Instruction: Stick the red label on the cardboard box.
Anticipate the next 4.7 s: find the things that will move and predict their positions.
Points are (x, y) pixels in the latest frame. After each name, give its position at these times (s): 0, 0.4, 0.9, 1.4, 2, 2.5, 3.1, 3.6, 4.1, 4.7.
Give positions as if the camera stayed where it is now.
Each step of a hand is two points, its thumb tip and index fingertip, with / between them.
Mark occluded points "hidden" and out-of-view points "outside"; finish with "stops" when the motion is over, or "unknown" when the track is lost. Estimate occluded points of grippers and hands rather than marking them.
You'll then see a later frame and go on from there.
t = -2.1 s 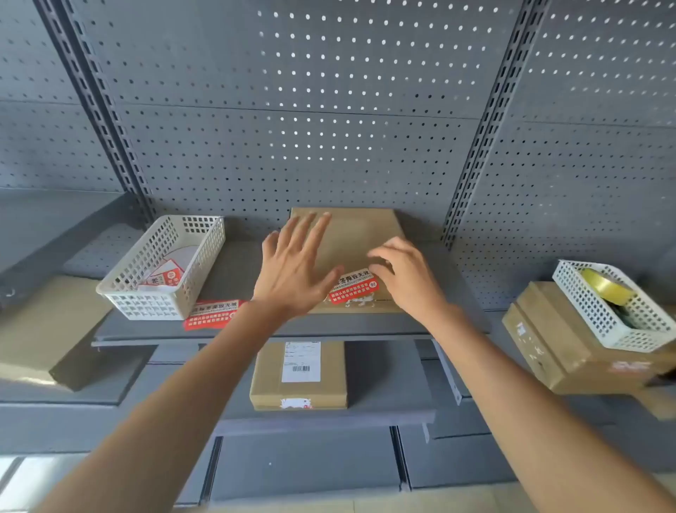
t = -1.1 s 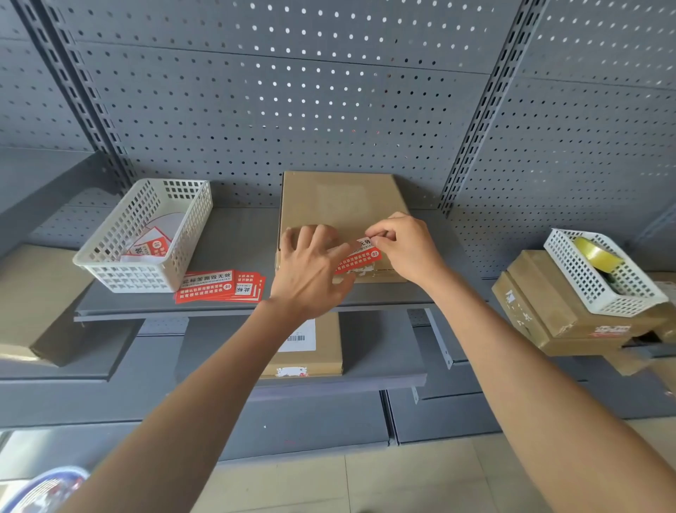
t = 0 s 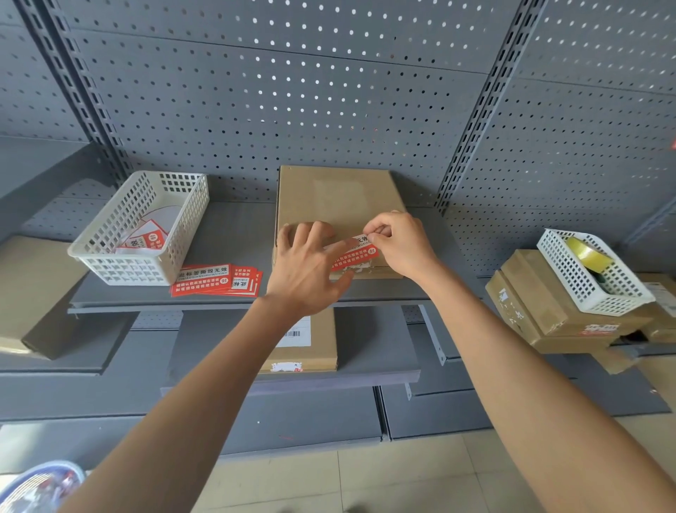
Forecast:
left hand: (350, 272)/(346, 243) (350, 272)/(347, 243) (360, 259)/(347, 240) (356, 229)/(362, 231) (353, 227)/(359, 232) (355, 228)/(354, 234) (352, 229)/(354, 232) (352, 233)/(350, 234) (352, 236)/(350, 234) (353, 239)/(349, 233)
right hand: (377, 234)/(369, 233) (374, 234)/(368, 234) (371, 227)/(366, 233) (374, 226)/(369, 233) (372, 235)/(369, 240) (372, 233)/(371, 240) (370, 244)/(372, 245) (371, 243)/(373, 246) (371, 247)/(373, 242) (371, 247)/(372, 249)

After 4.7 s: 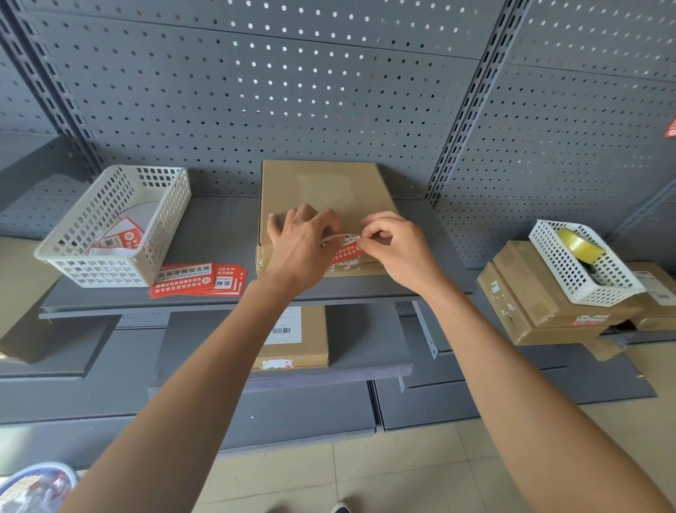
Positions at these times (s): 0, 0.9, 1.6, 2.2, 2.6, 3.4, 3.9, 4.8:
red and white label: (344, 250) (339, 251) (335, 253) (333, 255) (334, 254) (331, 256) (338, 253) (347, 250)
left hand: (339, 235)/(336, 228) (330, 241)/(328, 234) (322, 245)/(324, 235) (312, 246)/(312, 244) (312, 249)/(314, 249) (318, 260)/(313, 260) (317, 259)/(313, 257) (348, 241)/(344, 234)
right hand: (359, 243)/(360, 245) (354, 241)/(351, 239) (343, 244)/(343, 241) (346, 244)/(344, 242) (346, 245)/(343, 240) (329, 248)/(325, 245) (357, 242)/(356, 241) (360, 248)/(366, 225)

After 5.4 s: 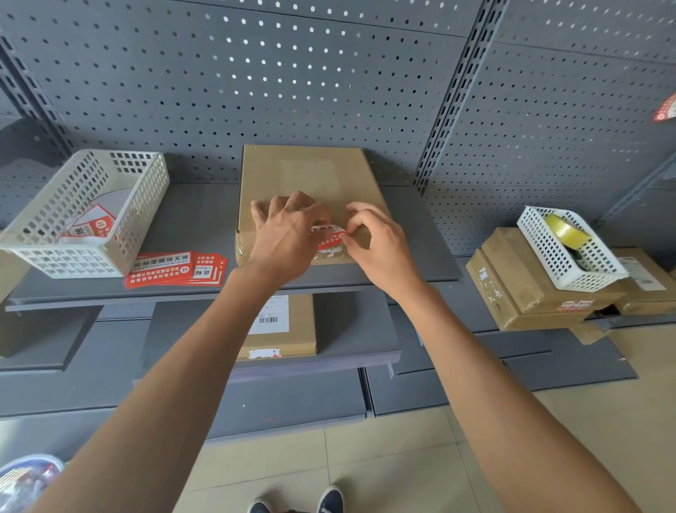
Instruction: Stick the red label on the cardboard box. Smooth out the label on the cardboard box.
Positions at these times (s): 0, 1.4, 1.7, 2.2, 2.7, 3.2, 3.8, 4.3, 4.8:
red and white label: (331, 237) (323, 239) (319, 237) (319, 238) (322, 236) (332, 219) (325, 212) (321, 227) (323, 254)
left hand: (329, 227)/(323, 223) (320, 230)/(319, 226) (310, 229)/(316, 212) (298, 231)/(296, 230) (300, 227)/(296, 226) (306, 218)/(298, 217) (298, 208)/(294, 219) (293, 215)/(293, 225) (301, 246)/(297, 254)
right hand: (343, 238)/(351, 236) (333, 241)/(341, 244) (333, 241)/(341, 245) (335, 243)/(341, 247) (340, 237)/(339, 239) (347, 227)/(338, 215) (355, 211)/(351, 207) (349, 230)/(350, 229) (349, 254)/(346, 255)

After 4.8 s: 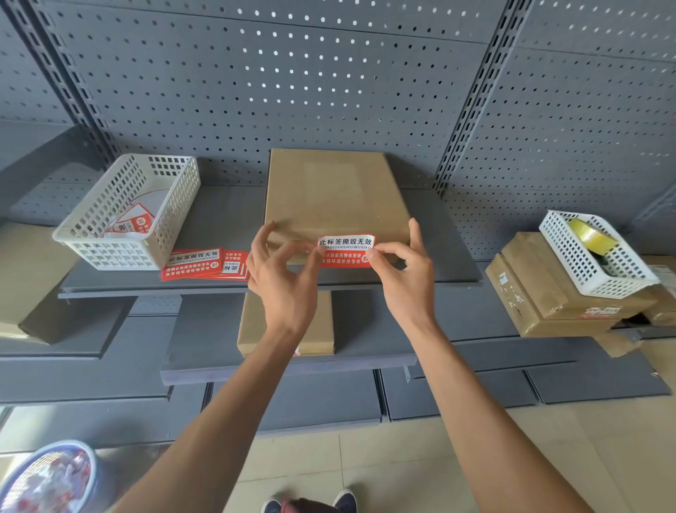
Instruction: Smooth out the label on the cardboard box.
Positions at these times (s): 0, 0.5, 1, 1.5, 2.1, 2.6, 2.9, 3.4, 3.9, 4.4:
red and white label: (345, 252) (342, 238) (343, 206) (341, 187) stops
flat brown cardboard box: (335, 203) (334, 199) (335, 181) (337, 175) stops
left hand: (324, 243)/(321, 251) (320, 233)/(316, 238) (319, 195)/(319, 208) (317, 171)/(317, 190) (317, 168)/(312, 188) (316, 170)/(311, 187) (316, 169)/(312, 182) (335, 160)/(308, 180) (323, 158)/(309, 178) (315, 161)/(302, 167)
right hand: (370, 253)/(367, 253) (366, 240)/(364, 241) (369, 205)/(365, 213) (367, 187)/(367, 193) (368, 181)/(368, 188) (365, 181)/(370, 192) (365, 178)/(388, 164) (342, 158)/(385, 148) (351, 156)/(382, 148) (375, 156)/(378, 151)

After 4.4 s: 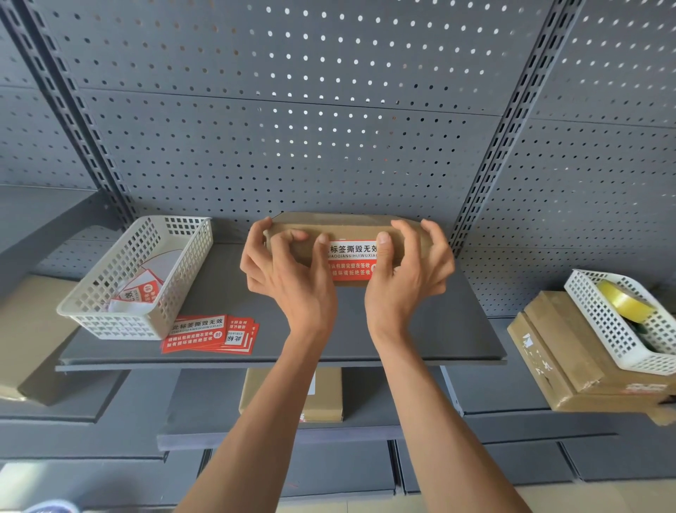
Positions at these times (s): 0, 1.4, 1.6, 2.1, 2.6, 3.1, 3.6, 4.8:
red and white label: (352, 261) (350, 264) (349, 261) (350, 262) (350, 261) (349, 248) (350, 242) (347, 236)
left hand: (325, 237)/(311, 243) (346, 253)/(309, 238) (352, 250)/(307, 237) (351, 268)/(304, 238) (349, 279)/(306, 239) (330, 261)/(305, 223) (319, 240)/(307, 216) (317, 208)/(301, 217)
right hand: (387, 232)/(390, 225) (369, 247)/(394, 225) (357, 238)/(391, 223) (355, 261)/(398, 222) (356, 276)/(398, 221) (377, 260)/(399, 210) (387, 242)/(397, 206) (371, 207)/(389, 201)

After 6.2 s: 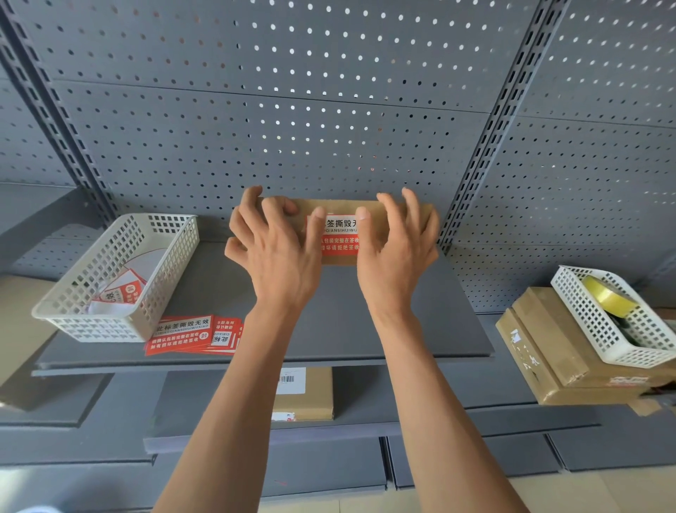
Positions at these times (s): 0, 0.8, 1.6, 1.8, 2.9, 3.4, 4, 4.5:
left hand: (316, 209)/(292, 214) (305, 219)/(290, 215) (325, 224)/(293, 213) (316, 224)/(293, 214) (324, 236)/(292, 217) (305, 236)/(300, 218) (322, 242)/(301, 215) (310, 239)/(300, 212)
right hand: (364, 209)/(378, 198) (376, 218)/(380, 198) (364, 220)/(378, 199) (376, 219)/(380, 196) (357, 230)/(380, 200) (382, 228)/(384, 196) (349, 236)/(384, 195) (373, 229)/(388, 194)

